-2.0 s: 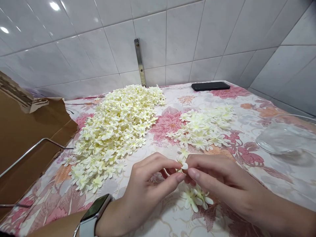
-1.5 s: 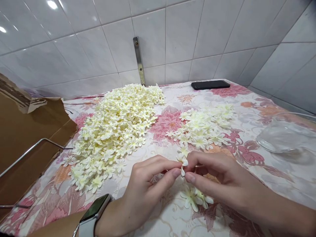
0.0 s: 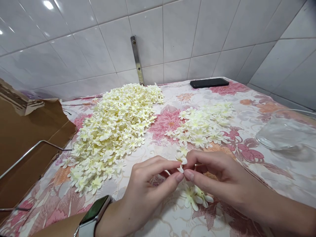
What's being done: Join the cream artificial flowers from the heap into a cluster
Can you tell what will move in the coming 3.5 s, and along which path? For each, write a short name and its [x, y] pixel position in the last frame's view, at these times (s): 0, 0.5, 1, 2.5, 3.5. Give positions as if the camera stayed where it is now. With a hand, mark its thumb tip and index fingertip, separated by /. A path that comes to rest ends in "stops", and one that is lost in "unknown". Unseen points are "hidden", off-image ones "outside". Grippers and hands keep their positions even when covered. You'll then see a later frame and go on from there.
cream artificial flower: [190, 197] [190, 197] [190, 197] [190, 197] [178, 165]
left hand: [181, 175]/[186, 171] [178, 173]/[185, 168] [183, 179]/[189, 179] [162, 147]/[168, 134] [181, 172]/[179, 170]
right hand: [181, 170]/[191, 184] [182, 171]/[186, 181] [183, 173]/[188, 181] [216, 114]/[224, 131] [178, 169]/[176, 172]

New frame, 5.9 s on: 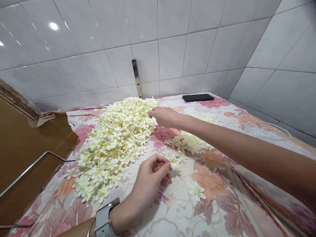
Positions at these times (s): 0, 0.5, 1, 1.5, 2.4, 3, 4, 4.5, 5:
cream artificial flower: [174, 164] [159, 156] [155, 165] [157, 164] [177, 163] [170, 157] [179, 162] [171, 156] [176, 163]
left hand: [172, 163]/[171, 167] [158, 157]/[154, 159] [177, 163]/[175, 164] [174, 159]/[174, 168] [178, 166]/[174, 166] [173, 158]/[171, 160] [179, 165]/[177, 164] [171, 157]/[170, 159] [177, 163]/[177, 165]
right hand: [148, 124]/[147, 120] [156, 132]/[157, 130] [171, 163]/[176, 163] [176, 164]/[179, 162] [180, 164]/[176, 176] [178, 159]/[192, 174] [177, 166]/[198, 179] [193, 137]/[186, 140] [179, 159]/[179, 161]

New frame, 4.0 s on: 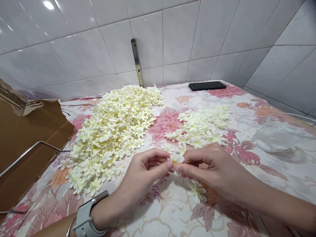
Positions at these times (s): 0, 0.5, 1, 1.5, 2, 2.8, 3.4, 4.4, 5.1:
cream artificial flower: [176, 159] [168, 153] [173, 160] [175, 160] [177, 160] [186, 137] hidden hidden hidden
cream artificial flower: [197, 192] [197, 192] [197, 192] [197, 192] [197, 192] [197, 192] [197, 192] [174, 162] [174, 166]
left hand: [177, 163]/[174, 161] [168, 154]/[167, 155] [174, 161]/[174, 162] [175, 162]/[175, 163] [176, 164]/[177, 164] [167, 150]/[162, 154] [173, 165]/[178, 167] [172, 163]/[172, 167] [173, 161]/[175, 164]
right hand: [174, 164]/[198, 181] [196, 131]/[188, 134] [177, 156]/[177, 157] [176, 161]/[185, 174] [173, 163]/[198, 177] [190, 136]/[186, 142] [190, 180]/[198, 169] [173, 162]/[185, 174] [168, 166]/[191, 177]

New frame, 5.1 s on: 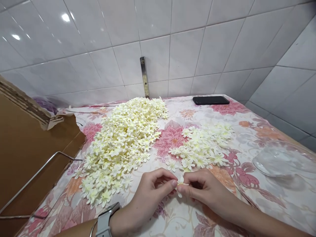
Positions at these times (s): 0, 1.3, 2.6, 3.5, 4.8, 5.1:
cream artificial flower: [180, 184] [184, 208] [171, 169] [182, 182] hidden hidden
small pile of cream artificial flowers: [203, 145] [203, 145] [203, 145] [203, 145] [203, 145] [212, 145]
left hand: [180, 182]/[181, 184] [188, 207]/[191, 206] [171, 165]/[169, 170] [187, 190]/[181, 186] [176, 176]/[175, 172] [167, 166]/[167, 162]
right hand: [175, 185]/[196, 197] [179, 213]/[197, 215] [180, 176]/[190, 195] [181, 184]/[204, 202] [202, 142]/[203, 133] [171, 181]/[162, 173]

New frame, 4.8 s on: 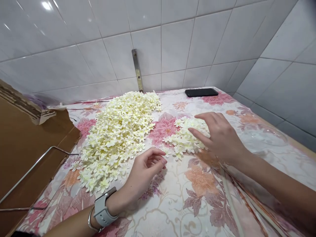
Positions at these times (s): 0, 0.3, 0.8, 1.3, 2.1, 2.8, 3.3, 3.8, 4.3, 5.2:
cream artificial flower: hidden hidden hidden hidden [174, 163] [169, 170] [173, 168] [171, 168] [171, 167] [171, 165]
small pile of cream artificial flowers: [189, 136] [199, 130] [202, 119] [197, 122] stops
left hand: [168, 158]/[166, 156] [158, 150]/[159, 147] [145, 139]/[144, 135] [138, 134]/[137, 130] [174, 164]/[175, 163] [172, 165]/[168, 158] [174, 167]/[168, 161] [173, 167]/[167, 160] [173, 164]/[164, 158] [171, 164]/[166, 162]
right hand: [190, 128]/[192, 120] [164, 165]/[156, 159] [179, 120]/[179, 115] [147, 127]/[145, 121] [170, 165]/[168, 162] [167, 176]/[165, 166] [263, 124]/[264, 128] unknown

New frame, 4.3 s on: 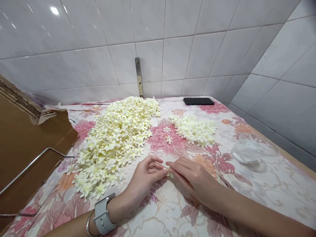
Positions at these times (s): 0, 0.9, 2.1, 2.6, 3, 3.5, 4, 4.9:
cream artificial flower: [169, 173] [170, 171] [169, 167] [171, 160] [172, 167] [173, 183] [178, 153] [168, 165]
left hand: [172, 170]/[163, 164] [169, 170]/[164, 168] [161, 167]/[164, 160] [159, 160]/[159, 156] [170, 164]/[171, 171] [176, 177]/[174, 184] [160, 156]/[165, 165] [167, 165]/[169, 167]
right hand: [172, 171]/[168, 177] [241, 139]/[251, 143] [167, 169]/[171, 179] [170, 159]/[175, 171] [169, 169]/[160, 166] [178, 184]/[164, 169] [178, 155]/[171, 160] [171, 167]/[163, 165]

